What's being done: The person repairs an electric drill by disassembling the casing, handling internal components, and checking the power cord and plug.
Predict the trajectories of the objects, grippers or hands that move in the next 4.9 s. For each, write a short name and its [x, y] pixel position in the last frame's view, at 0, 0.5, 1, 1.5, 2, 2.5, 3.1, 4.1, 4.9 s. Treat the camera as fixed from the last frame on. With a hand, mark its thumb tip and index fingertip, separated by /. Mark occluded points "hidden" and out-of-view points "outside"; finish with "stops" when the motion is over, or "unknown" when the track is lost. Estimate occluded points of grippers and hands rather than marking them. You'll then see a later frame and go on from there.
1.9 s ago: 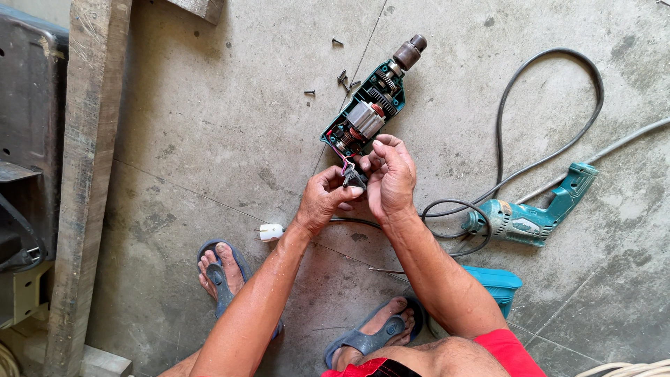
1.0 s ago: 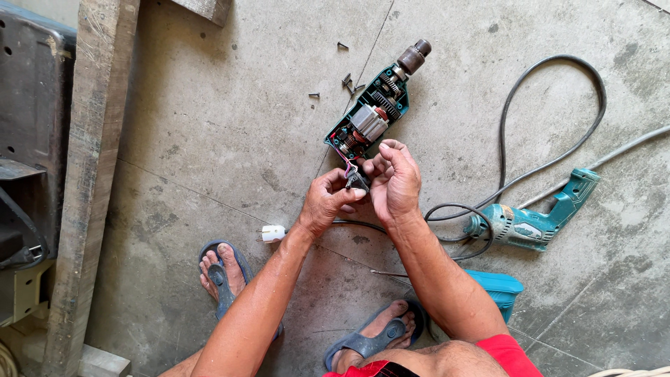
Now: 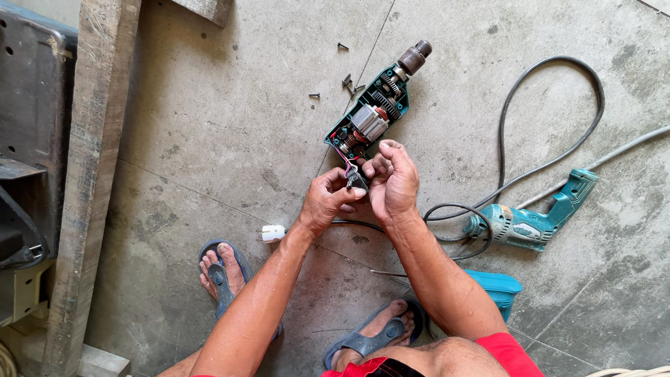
right hand: [383, 146]/[385, 143] [381, 147]/[385, 143] [381, 148]/[384, 145] [381, 149]/[385, 145] [381, 149]/[386, 145] [383, 144]/[388, 141] [353, 154]/[366, 143] [360, 166]/[373, 158] [360, 167]/[372, 161]

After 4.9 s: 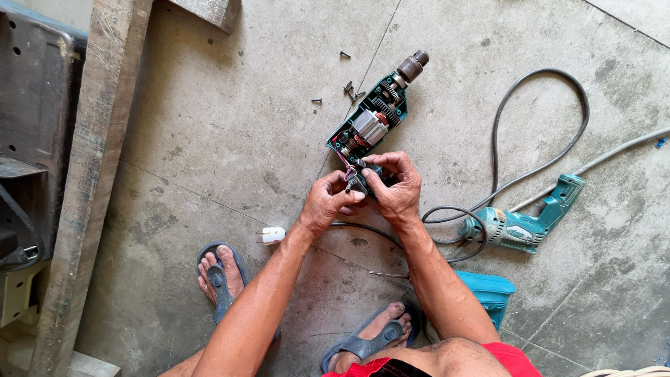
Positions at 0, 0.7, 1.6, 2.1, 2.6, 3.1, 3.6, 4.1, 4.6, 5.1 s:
right hand: [362, 169]/[373, 164] [362, 169]/[371, 164] [364, 167]/[368, 158] [364, 167]/[366, 160] [363, 162]/[363, 154] [361, 159]/[362, 153] [361, 159]/[365, 154] stops

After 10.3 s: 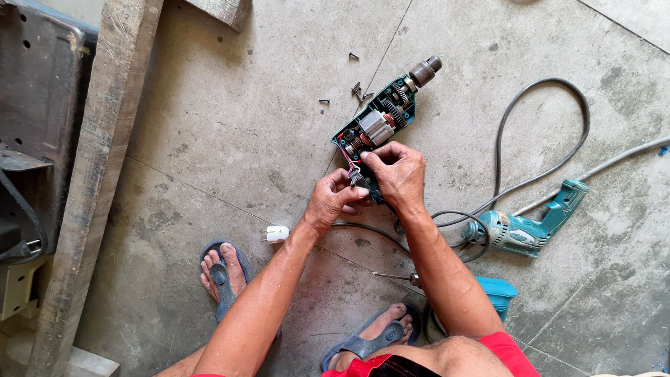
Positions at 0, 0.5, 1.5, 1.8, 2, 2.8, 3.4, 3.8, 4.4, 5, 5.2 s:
blue Makita drill with screwdriver bit: [495, 294] [495, 294] [495, 294] [495, 294] [474, 296] [577, 366] [489, 308] [464, 298] [457, 295] [456, 288] [455, 290]
black trigger switch with wires: [360, 182] [361, 182] [364, 180] [365, 177] [374, 175] stops
left hand: [368, 192]/[360, 184] [368, 191]/[359, 186] [368, 183]/[361, 185] [372, 181]/[361, 184] [376, 180]/[359, 184] [403, 201]/[374, 199] [405, 197]/[372, 197] [402, 206]/[375, 200] stops
right hand: [366, 155]/[369, 156] [370, 156]/[379, 152] [462, 253]/[470, 245] [498, 292]/[535, 288] [488, 300]/[505, 292] outside/[566, 345] [471, 328]/[498, 271] [455, 313]/[479, 261] [446, 313]/[471, 258] [439, 319]/[458, 246] [428, 312]/[454, 243]

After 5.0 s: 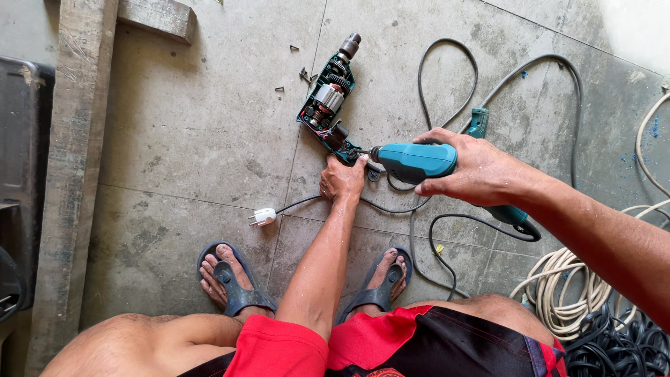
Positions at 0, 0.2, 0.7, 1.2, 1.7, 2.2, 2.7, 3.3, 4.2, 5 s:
blue Makita drill with screwdriver bit: [421, 162] [420, 157] [423, 160] [431, 165] [473, 185] [514, 192] [527, 194] [446, 181] [428, 177] [445, 181]
small dark screw: hidden hidden hidden hidden hidden [369, 150] [381, 135] [394, 126] stops
left hand: [366, 158]/[342, 164] [366, 158]/[342, 164] [365, 158]/[342, 164] [366, 157]/[343, 164] [363, 158]/[352, 147] [370, 155]/[367, 143] [375, 151]/[365, 145] [362, 160]/[346, 161] stops
right hand: [417, 193]/[413, 146] [409, 186]/[410, 144] [412, 185]/[410, 145] [417, 189]/[414, 146] [451, 199]/[445, 157] [468, 205]/[462, 169] [474, 208]/[470, 166] [425, 199]/[424, 153] [416, 197]/[415, 154] [424, 199]/[422, 154]

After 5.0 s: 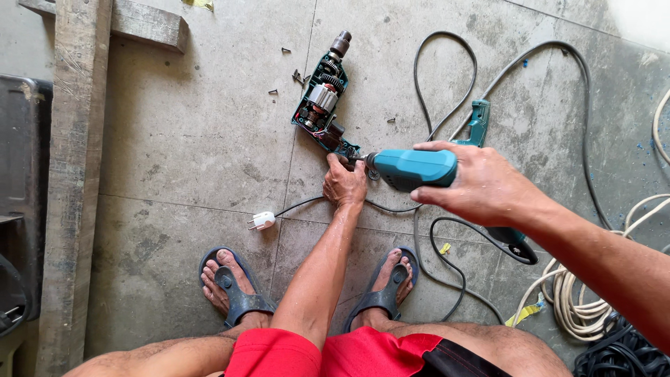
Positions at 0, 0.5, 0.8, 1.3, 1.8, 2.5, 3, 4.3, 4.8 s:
blue Makita drill with screwdriver bit: [419, 170] [497, 212] [478, 254] [455, 261] [449, 238] [463, 235] [504, 258] [587, 261] [587, 261]
power cord with white plug: [264, 220] [264, 220] [264, 220] [264, 220] [264, 220] [264, 220] [291, 206] [223, 143] [249, 135]
small black cord clamp: hidden [353, 152] [355, 150] [356, 149] [368, 127] stops
left hand: [358, 162]/[345, 162] [357, 157]/[347, 152] [355, 155]/[347, 144] [354, 150]/[350, 147] [363, 132]/[361, 127] [373, 135]/[369, 138] [301, 204]/[301, 195] [220, 106]/[219, 99] unknown
right hand: [419, 195]/[416, 150] [491, 226]/[477, 191] [481, 258]/[460, 244] [455, 266]/[439, 253] [453, 245]/[434, 232] [470, 245]/[447, 233] [510, 272]/[482, 253] [456, 232]/[445, 222] [479, 222]/[473, 199]

